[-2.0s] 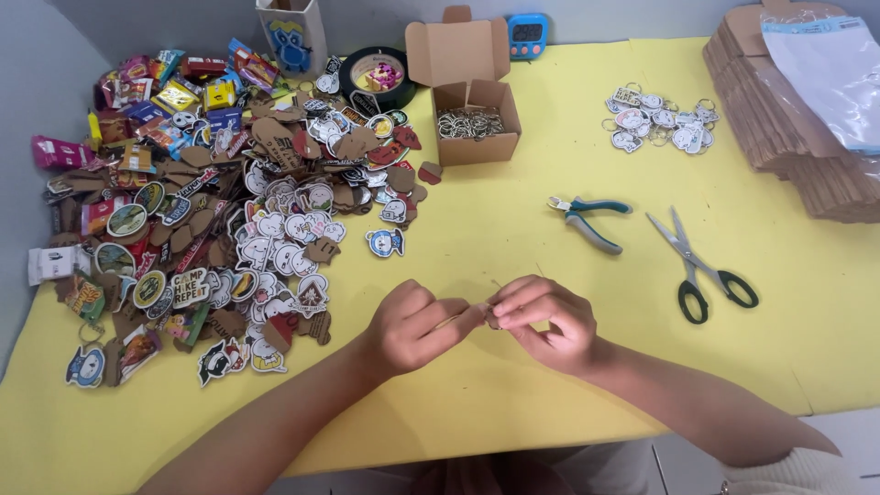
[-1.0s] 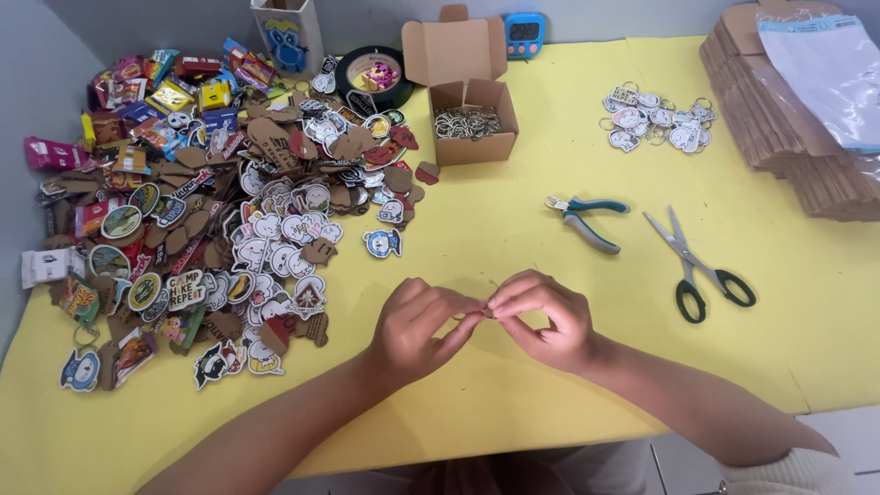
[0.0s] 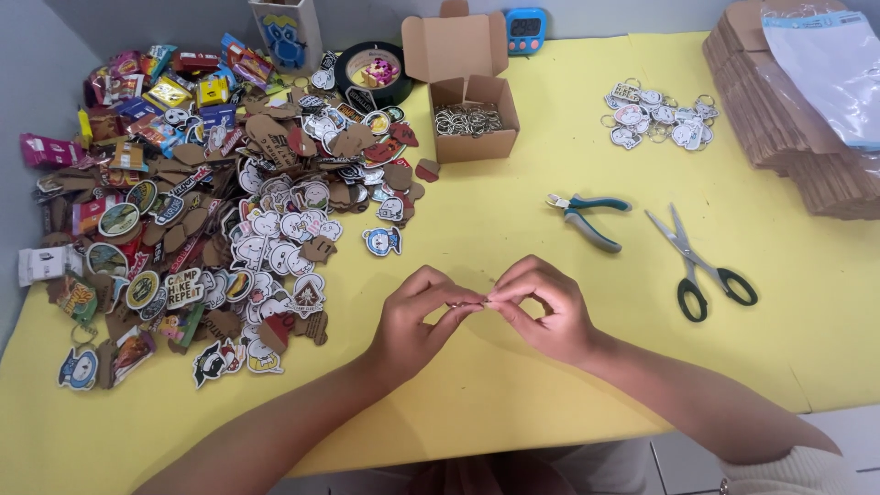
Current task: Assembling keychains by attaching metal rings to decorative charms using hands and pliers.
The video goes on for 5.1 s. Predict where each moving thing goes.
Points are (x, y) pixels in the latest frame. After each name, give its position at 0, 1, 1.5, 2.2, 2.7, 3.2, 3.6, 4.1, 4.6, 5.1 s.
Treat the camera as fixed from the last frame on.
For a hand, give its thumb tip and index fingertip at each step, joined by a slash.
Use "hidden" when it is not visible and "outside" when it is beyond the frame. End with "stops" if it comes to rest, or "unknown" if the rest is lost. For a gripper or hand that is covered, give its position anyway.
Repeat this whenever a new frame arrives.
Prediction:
small white cartoon charm: (491, 304) (488, 302) (487, 300) (485, 297) (491, 290) stops
right hand: (496, 300)/(494, 294) (494, 303)/(494, 291) (493, 299)/(493, 288) (491, 299)/(489, 287) (485, 302)/(482, 277) stops

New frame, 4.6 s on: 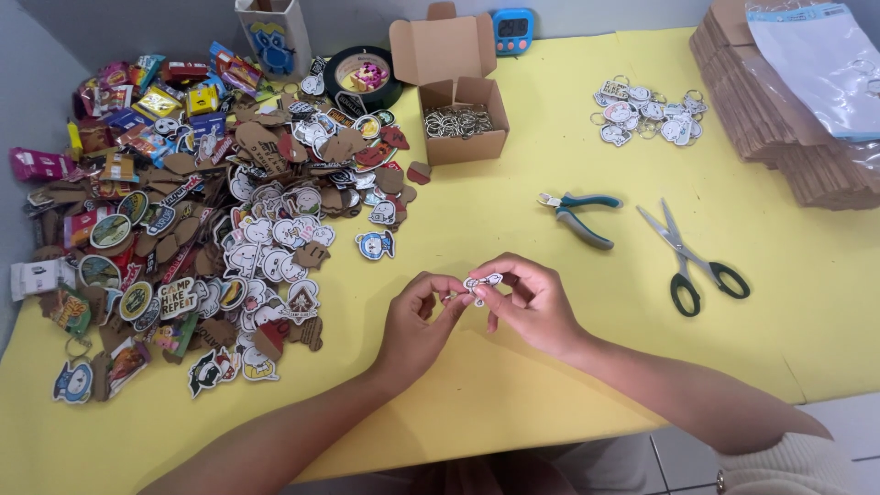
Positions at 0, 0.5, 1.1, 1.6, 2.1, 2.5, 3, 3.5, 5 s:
small white cartoon charm: (481, 286) (481, 286) (478, 293) (476, 292) (475, 303) (476, 310) (478, 300) stops
left hand: (472, 298)/(465, 293) (468, 297)/(464, 290) (465, 302)/(462, 294) (464, 299)/(461, 293) (461, 302)/(460, 303) (460, 311)/(464, 311) (464, 307)/(463, 301) (465, 303)/(461, 299) (461, 297)/(460, 294)
right hand: (480, 295)/(474, 278) (480, 293)/(472, 278) (482, 299)/(479, 294) (482, 299)/(482, 294) (484, 306)/(485, 308) (483, 316)/(487, 321) (485, 305)/(484, 297) (481, 301)/(480, 290) (481, 297)/(478, 286)

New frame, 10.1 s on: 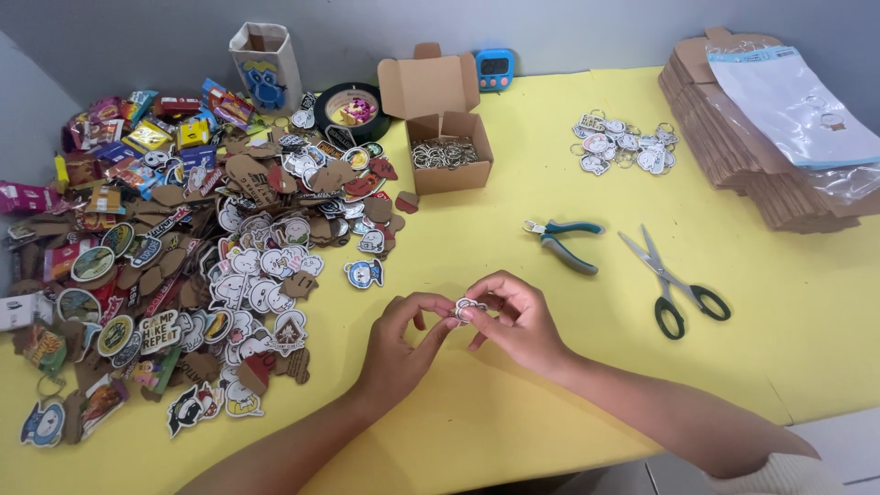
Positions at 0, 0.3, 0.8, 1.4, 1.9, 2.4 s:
small white cartoon charm: (467, 311) (466, 314) (467, 314) (464, 301) (453, 307) (450, 303)
metal key ring with chain: (448, 316) (447, 323) (448, 325) (436, 323) stops
left hand: (453, 321)/(453, 312) (450, 320)/(448, 318) (447, 321)/(447, 319) (439, 308)/(439, 304) stops
right hand: (465, 313)/(469, 302) (468, 315)/(464, 303) (467, 315)/(464, 298) (470, 301)/(470, 286) (464, 302)/(466, 286) (483, 309)/(487, 308)

